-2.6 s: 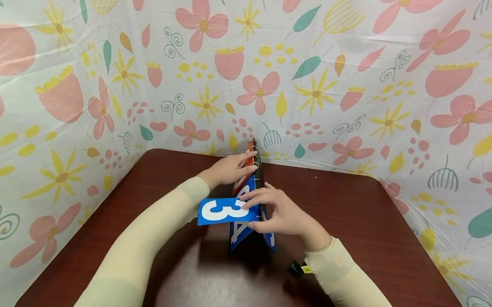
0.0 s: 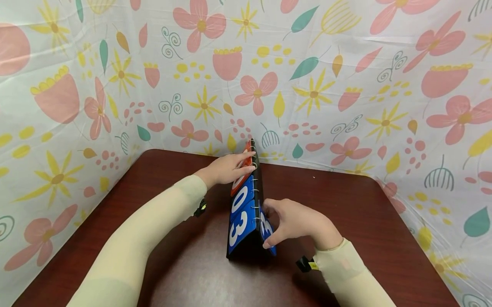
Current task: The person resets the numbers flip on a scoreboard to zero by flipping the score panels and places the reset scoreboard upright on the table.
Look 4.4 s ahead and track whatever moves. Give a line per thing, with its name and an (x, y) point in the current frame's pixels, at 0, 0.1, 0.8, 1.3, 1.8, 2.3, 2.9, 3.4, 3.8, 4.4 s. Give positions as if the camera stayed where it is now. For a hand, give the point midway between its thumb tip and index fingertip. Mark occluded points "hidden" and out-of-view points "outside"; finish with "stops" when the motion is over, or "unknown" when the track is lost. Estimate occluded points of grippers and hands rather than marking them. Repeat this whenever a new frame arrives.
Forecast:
right hand: (270, 230) (271, 229) (286, 221) (303, 196) (283, 184) (252, 209) (253, 224) (254, 230) (254, 232) (275, 223)

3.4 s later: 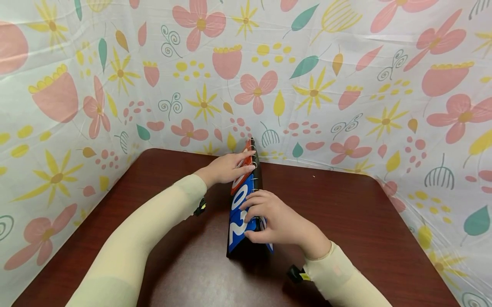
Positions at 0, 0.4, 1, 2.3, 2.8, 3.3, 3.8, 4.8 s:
right hand: (254, 229) (254, 231) (275, 223) (294, 212) (305, 190) (286, 185) (267, 201) (254, 211)

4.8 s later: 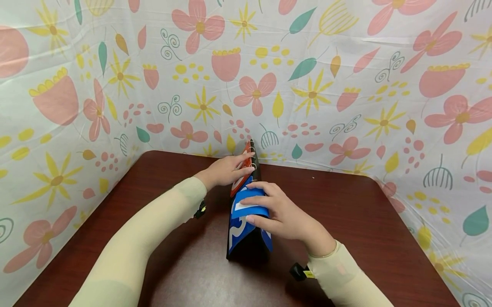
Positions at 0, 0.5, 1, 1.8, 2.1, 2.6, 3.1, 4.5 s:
right hand: (253, 212) (251, 214) (247, 224) (247, 239) (248, 231) (270, 222) (271, 230) (290, 212)

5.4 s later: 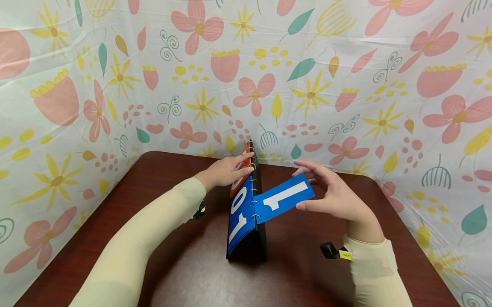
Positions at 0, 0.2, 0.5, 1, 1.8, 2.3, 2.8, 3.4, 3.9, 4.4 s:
left hand: (262, 161) (262, 161) (262, 161) (262, 161) (262, 161) (262, 161) (262, 161) (262, 160) (260, 152) (259, 147)
right hand: (305, 184) (304, 178) (293, 176) (259, 198) (250, 223) (244, 233) (246, 236) (248, 227) (266, 225) (267, 230)

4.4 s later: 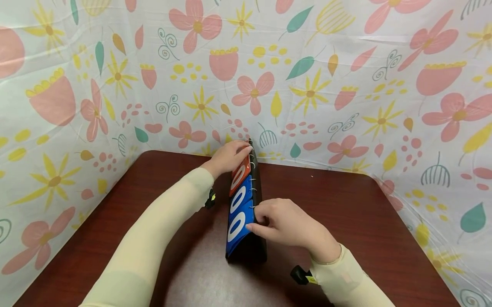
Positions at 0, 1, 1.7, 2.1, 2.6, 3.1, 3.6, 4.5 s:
orange and blue flip scoreboard: (245, 199) (246, 197) (246, 197) (248, 196) (250, 192) stops
left hand: (258, 146) (264, 149) (247, 149) (231, 147) (214, 156) (209, 160) stops
right hand: (266, 229) (267, 228) (286, 218) (302, 204) (309, 183) (311, 171) stops

